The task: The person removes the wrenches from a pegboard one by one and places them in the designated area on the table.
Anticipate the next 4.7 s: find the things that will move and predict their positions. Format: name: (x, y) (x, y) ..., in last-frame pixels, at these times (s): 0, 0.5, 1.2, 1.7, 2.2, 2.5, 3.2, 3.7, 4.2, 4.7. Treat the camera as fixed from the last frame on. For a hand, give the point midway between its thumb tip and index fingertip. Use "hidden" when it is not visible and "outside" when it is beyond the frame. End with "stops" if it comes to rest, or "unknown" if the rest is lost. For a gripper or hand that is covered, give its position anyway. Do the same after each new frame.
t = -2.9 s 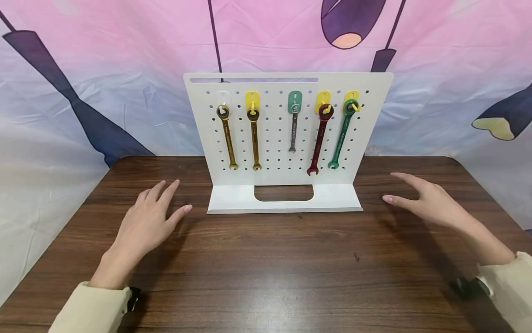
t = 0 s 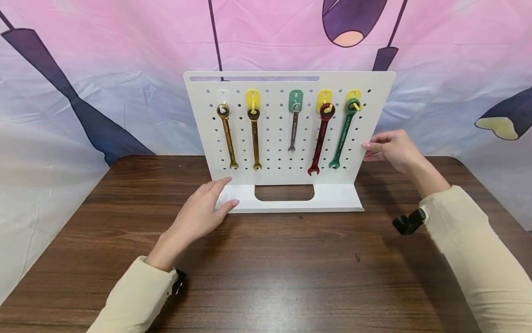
left hand: (226, 189) (238, 184) (273, 174) (291, 172) (316, 172) (324, 165) (337, 145) (342, 142) (345, 141) (347, 140)

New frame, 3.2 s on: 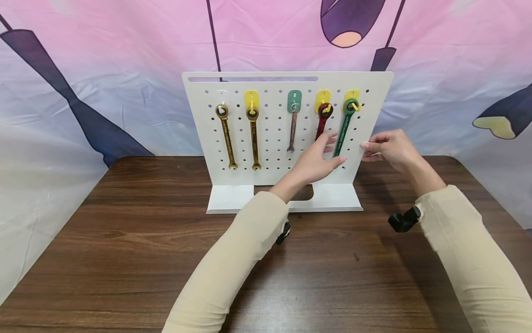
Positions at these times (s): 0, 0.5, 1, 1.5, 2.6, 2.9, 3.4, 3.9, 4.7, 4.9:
green wrench: (343, 135) (344, 135) (346, 135) (349, 137) (351, 148) (354, 150) (358, 151) (359, 150) (349, 165) (339, 174)
left hand: (336, 145) (340, 142) (343, 140) (345, 140) (345, 143) (348, 144) (353, 141) (354, 140) (343, 154) (332, 163)

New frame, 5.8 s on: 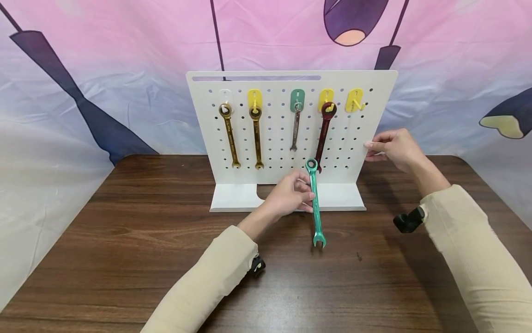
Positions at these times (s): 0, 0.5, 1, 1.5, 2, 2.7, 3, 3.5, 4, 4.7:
green wrench: (316, 203) (315, 222) (311, 231) (310, 239) (310, 248) (309, 252) stops
left hand: (307, 190) (306, 209) (302, 218) (300, 226) (300, 234) (300, 238) (299, 238) (298, 239) (298, 236) (298, 215)

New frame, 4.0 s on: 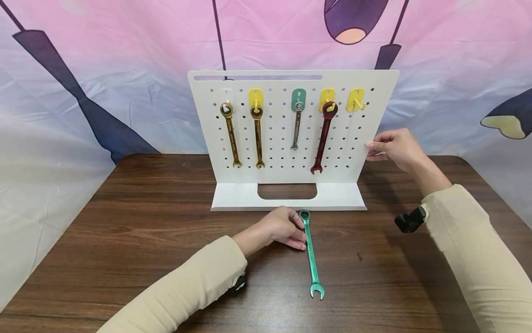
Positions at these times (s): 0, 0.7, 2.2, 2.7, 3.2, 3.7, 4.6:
left hand: (299, 235) (299, 214) (302, 169) (303, 156) (312, 145) (317, 137) (321, 141)

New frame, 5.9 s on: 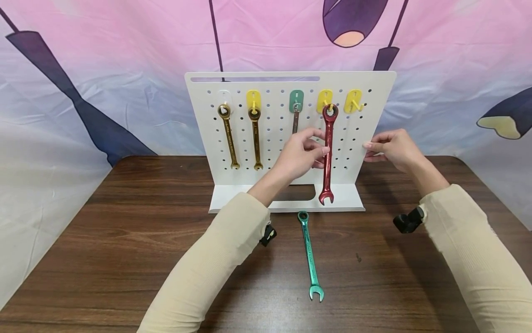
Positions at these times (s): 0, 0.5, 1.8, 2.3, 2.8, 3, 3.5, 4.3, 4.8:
red wrench: (328, 154) (332, 149) (320, 172) (305, 189) (297, 198) (295, 204) (290, 213) (292, 228) (291, 236)
left hand: (322, 144) (326, 139) (314, 160) (298, 176) (289, 186) (287, 190) (282, 200) (283, 214) (282, 221)

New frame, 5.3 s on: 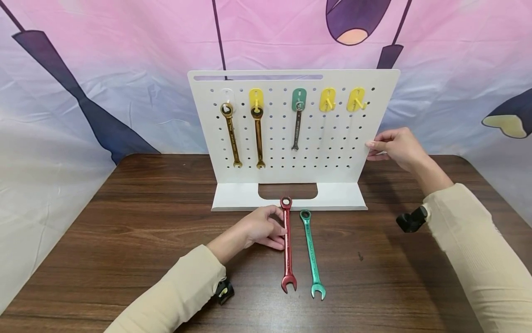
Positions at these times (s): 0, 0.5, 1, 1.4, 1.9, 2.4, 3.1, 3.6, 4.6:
red wrench: (288, 243) (287, 249) (288, 253) (287, 257) stops
left hand: (279, 228) (279, 235) (279, 238) (277, 239) (276, 239) (273, 234) (272, 227) (271, 213) (272, 183)

